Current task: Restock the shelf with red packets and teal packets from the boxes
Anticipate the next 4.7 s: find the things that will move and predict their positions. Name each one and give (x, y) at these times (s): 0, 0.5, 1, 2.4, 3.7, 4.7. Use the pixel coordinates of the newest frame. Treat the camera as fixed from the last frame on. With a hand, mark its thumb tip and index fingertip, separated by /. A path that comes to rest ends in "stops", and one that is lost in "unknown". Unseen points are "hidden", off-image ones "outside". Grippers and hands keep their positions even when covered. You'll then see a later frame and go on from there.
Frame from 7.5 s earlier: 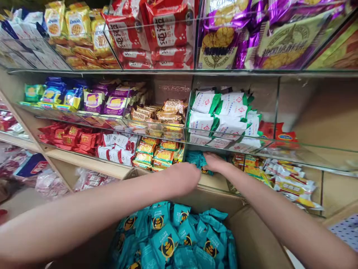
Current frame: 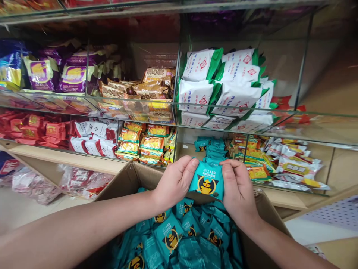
teal snack packet: (208, 181) (206, 180) (206, 181) (206, 181) (199, 177) (190, 138)
left hand: (198, 161)/(190, 176) (197, 161)/(188, 175) (197, 163)/(187, 177) (209, 184)/(199, 153) (207, 181)/(198, 150) (185, 191)/(184, 174)
right hand: (227, 167)/(220, 165) (224, 167)/(218, 166) (224, 169)/(218, 168) (221, 168)/(217, 169) (210, 174)/(209, 166) (193, 136)/(191, 135)

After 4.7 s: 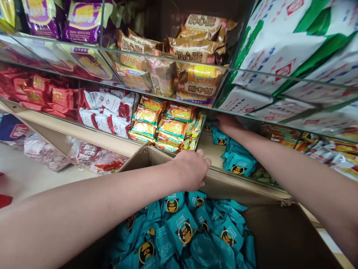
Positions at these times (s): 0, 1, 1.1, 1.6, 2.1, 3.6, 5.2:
teal snack packet: (221, 138) (219, 138) (218, 136) (232, 139) (278, 173) (288, 185) (208, 132)
left hand: (205, 184)/(204, 165) (206, 184)/(204, 166) (206, 184)/(204, 165) (231, 158)/(221, 125) (255, 154)/(240, 156) (236, 153)/(229, 159) (216, 171)/(212, 165)
right hand: (213, 124)/(210, 122) (218, 137)/(219, 131) (220, 142)/(219, 135) (227, 144)/(224, 135) (284, 157)/(276, 174) (276, 166)/(273, 174) (210, 133)/(210, 128)

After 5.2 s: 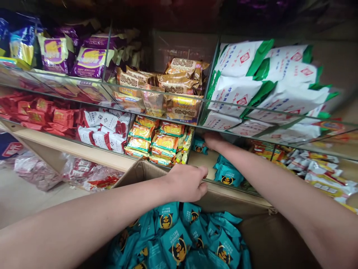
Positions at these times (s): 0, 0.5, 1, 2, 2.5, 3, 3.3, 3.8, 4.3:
teal snack packet: hidden hidden (213, 147) (210, 149) (212, 177) (199, 169) (204, 154) (218, 168) (223, 171)
left hand: (207, 183)/(203, 178) (207, 183)/(203, 178) (208, 184)/(204, 178) (203, 158)/(200, 145) (207, 166)/(209, 165) (197, 145)/(197, 145) (194, 151)/(202, 138) (210, 162)/(206, 157) (212, 156)/(206, 159)
right hand: (204, 146)/(203, 141) (206, 149)/(202, 140) (205, 145)/(204, 141) (209, 154)/(210, 145) (216, 167)/(214, 174) (197, 175)/(196, 167) (206, 163)/(198, 154) (220, 169)/(208, 155) (224, 156)/(213, 152)

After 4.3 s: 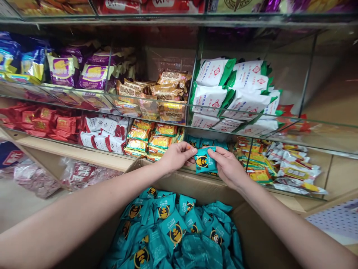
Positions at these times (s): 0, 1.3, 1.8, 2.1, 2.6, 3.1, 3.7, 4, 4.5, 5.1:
teal snack packet: (205, 160) (193, 147) (194, 144) (194, 144) (194, 144) (194, 144) (194, 144) (194, 144) hidden hidden
teal snack packet: hidden hidden hidden (203, 136) (206, 161) (222, 181) (221, 175) (211, 175) (191, 145) (192, 145)
left hand: (199, 151)/(195, 154) (195, 174)/(195, 173) (194, 174)/(195, 173) (194, 174)/(195, 174) (203, 154)/(207, 154) (205, 159)/(201, 166) (199, 155)/(197, 162) (198, 160)/(196, 166) (198, 177)/(196, 177) (199, 178)/(197, 179)
right hand: (209, 150)/(201, 148) (194, 142)/(194, 139) unknown

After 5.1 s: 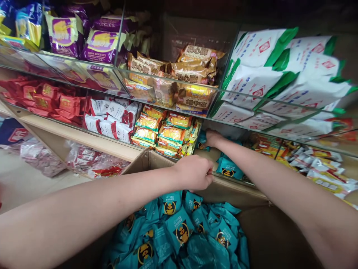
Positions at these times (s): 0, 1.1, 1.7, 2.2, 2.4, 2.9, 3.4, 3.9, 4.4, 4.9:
teal snack packet: hidden (244, 181) (232, 168) (207, 143) (202, 144) (202, 143) (202, 142) (202, 141) (203, 141) (207, 142)
left hand: (214, 177)/(210, 177) (227, 161)/(225, 158) (210, 146)/(207, 151) (202, 166)/(196, 166) stops
right hand: (204, 148)/(205, 135) (229, 168)/(227, 150) (235, 164)/(233, 167) (212, 144)/(209, 137) (202, 150)/(204, 141) (199, 144)/(203, 135) (197, 141)/(202, 134) (205, 143)/(206, 134) (205, 146)/(208, 133) (225, 165)/(226, 162)

